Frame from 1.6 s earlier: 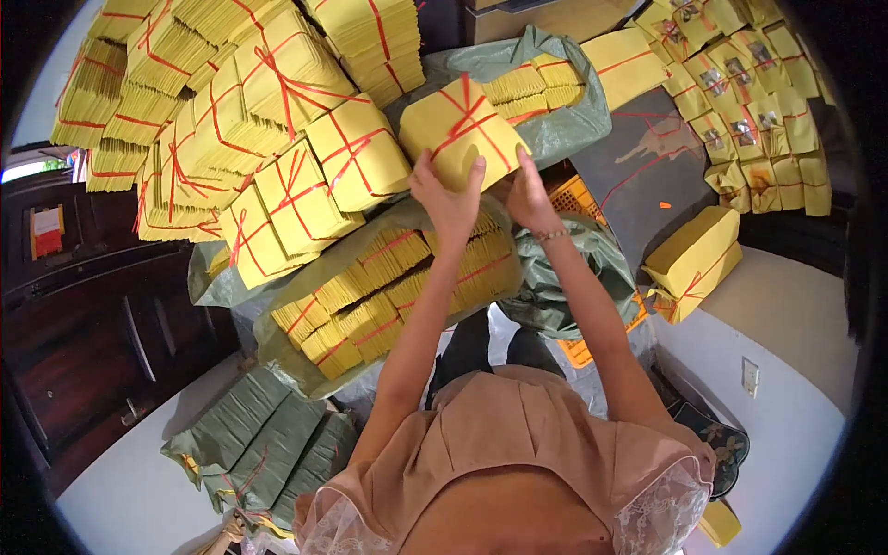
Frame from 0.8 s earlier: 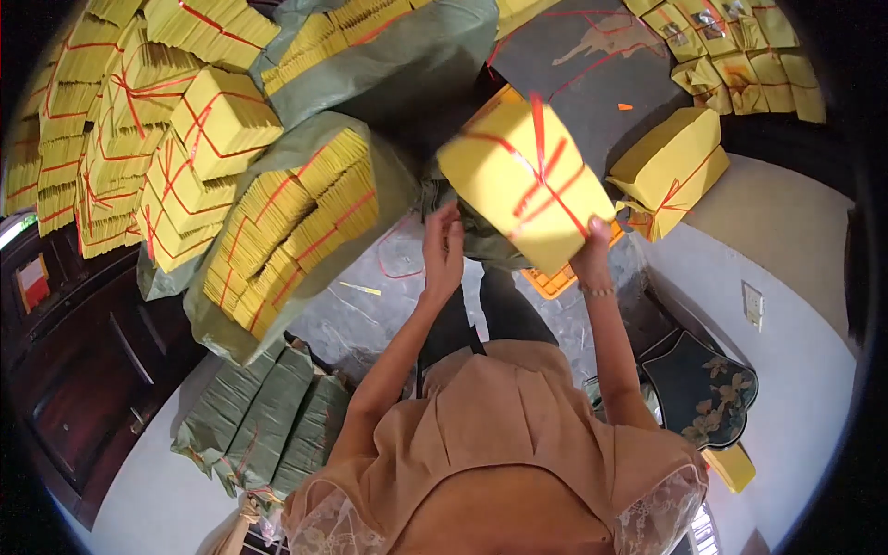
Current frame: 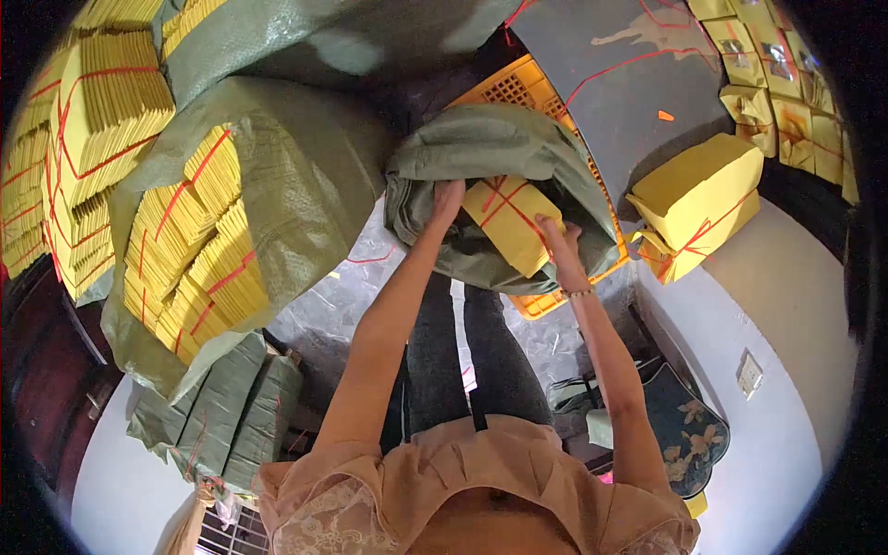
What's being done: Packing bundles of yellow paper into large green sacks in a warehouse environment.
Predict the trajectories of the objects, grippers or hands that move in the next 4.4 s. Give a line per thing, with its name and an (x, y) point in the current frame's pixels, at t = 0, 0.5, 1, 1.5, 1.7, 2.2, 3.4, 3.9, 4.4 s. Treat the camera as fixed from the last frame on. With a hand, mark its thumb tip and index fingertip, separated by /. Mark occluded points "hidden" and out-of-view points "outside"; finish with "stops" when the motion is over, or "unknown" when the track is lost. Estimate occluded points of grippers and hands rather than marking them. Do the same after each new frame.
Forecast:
yellow paper bundle tied with red ribbon: (513, 222) (521, 189) (515, 172) (523, 186) (523, 182) (520, 170) stops
green woven sack with rolled rim: (497, 194) (488, 189) (491, 184) (495, 187) (499, 185) (500, 186) (465, 251) stops
left hand: (461, 160)/(451, 151) (476, 183)/(457, 157) (475, 209)/(477, 185) (458, 140)/(467, 137) (457, 144)/(465, 140) (498, 238)/(496, 208) (311, 268)/(302, 239) (105, 185)/(130, 153) (92, 157)/(157, 122)
right hand: (541, 220)/(556, 222) (538, 140)/(520, 141) (542, 129)/(530, 125) (546, 143)/(541, 137) (538, 132)/(548, 124) (534, 114)/(525, 117) (478, 157)/(473, 159) (126, 71)/(163, 46) (109, 88)/(167, 58)

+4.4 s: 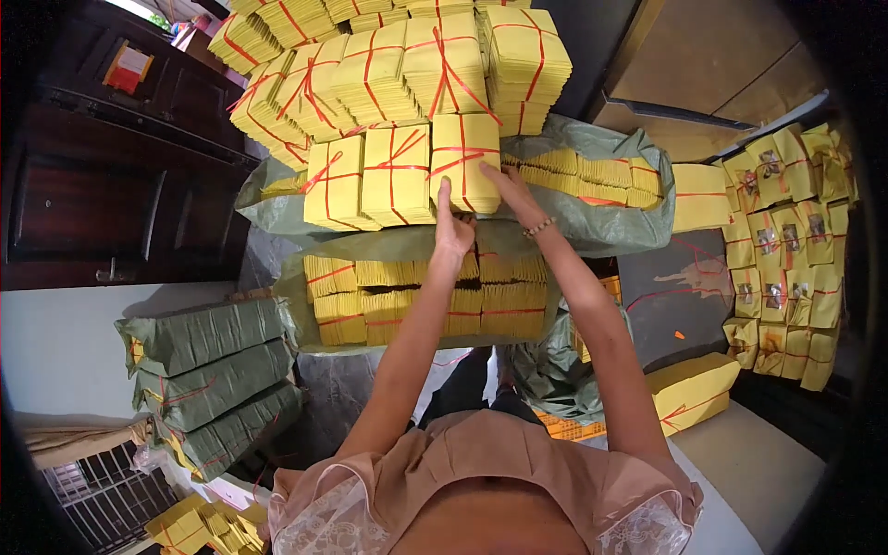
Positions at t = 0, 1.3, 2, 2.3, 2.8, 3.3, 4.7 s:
yellow paper bundle tied with red ribbon: (465, 161) (549, 251) (551, 388) (544, 370) (545, 358) (548, 362) (521, 341)
green woven sack with rolled rim: (558, 368) (558, 368) (577, 341) (576, 346) (573, 346) (570, 353) (587, 350)
left hand: (445, 182)/(451, 191) (529, 333)/(541, 297) (552, 330)/(538, 287) (542, 322)/(534, 281) (536, 323)/(525, 295) (529, 330)/(516, 319) (549, 344)/(554, 318)
right hand: (483, 164)/(493, 171) (585, 308)/(600, 285) (575, 405)/(583, 396) (571, 382)/(575, 376) (564, 362)/(574, 374) (567, 361)/(577, 378) (554, 364)/(557, 364)

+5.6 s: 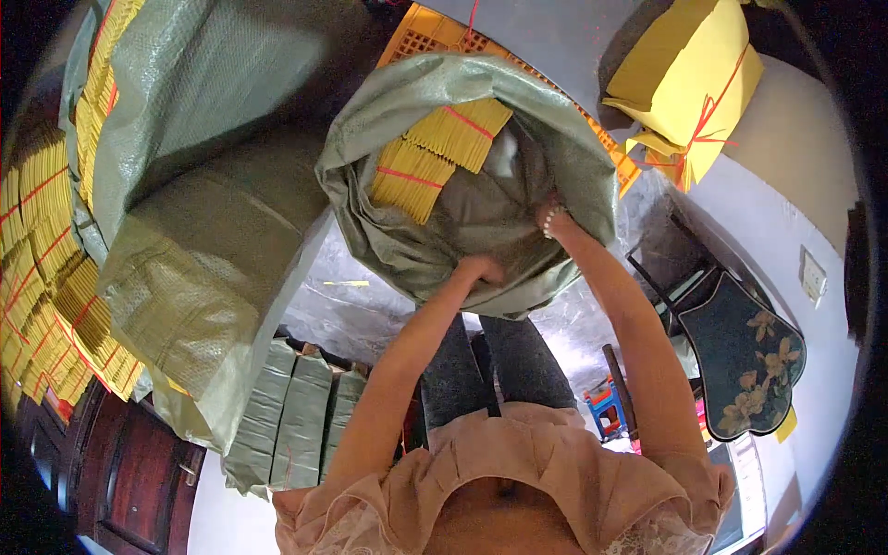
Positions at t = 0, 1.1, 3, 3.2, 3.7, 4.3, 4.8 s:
yellow paper bundle tied with red ribbon: (87, 316) (87, 316) (100, 317) (95, 348) (198, 337) (469, 198) (507, 180)
green woven sack with rolled rim: (469, 183) (422, 190) (453, 178) (453, 178) (453, 178) (453, 178) (473, 175)
left hand: (499, 282)/(494, 273) (483, 226)/(476, 206) (111, 367)/(122, 326) (111, 405)/(109, 360) (177, 416)/(170, 363) (515, 253)/(440, 193) (535, 207)/(496, 145)
right hand: (528, 213)/(527, 204) (512, 194)/(513, 180) (105, 365)/(103, 312) (114, 406)/(99, 352) (252, 420)/(220, 335) (538, 183)/(526, 166) (558, 190)/(555, 167)

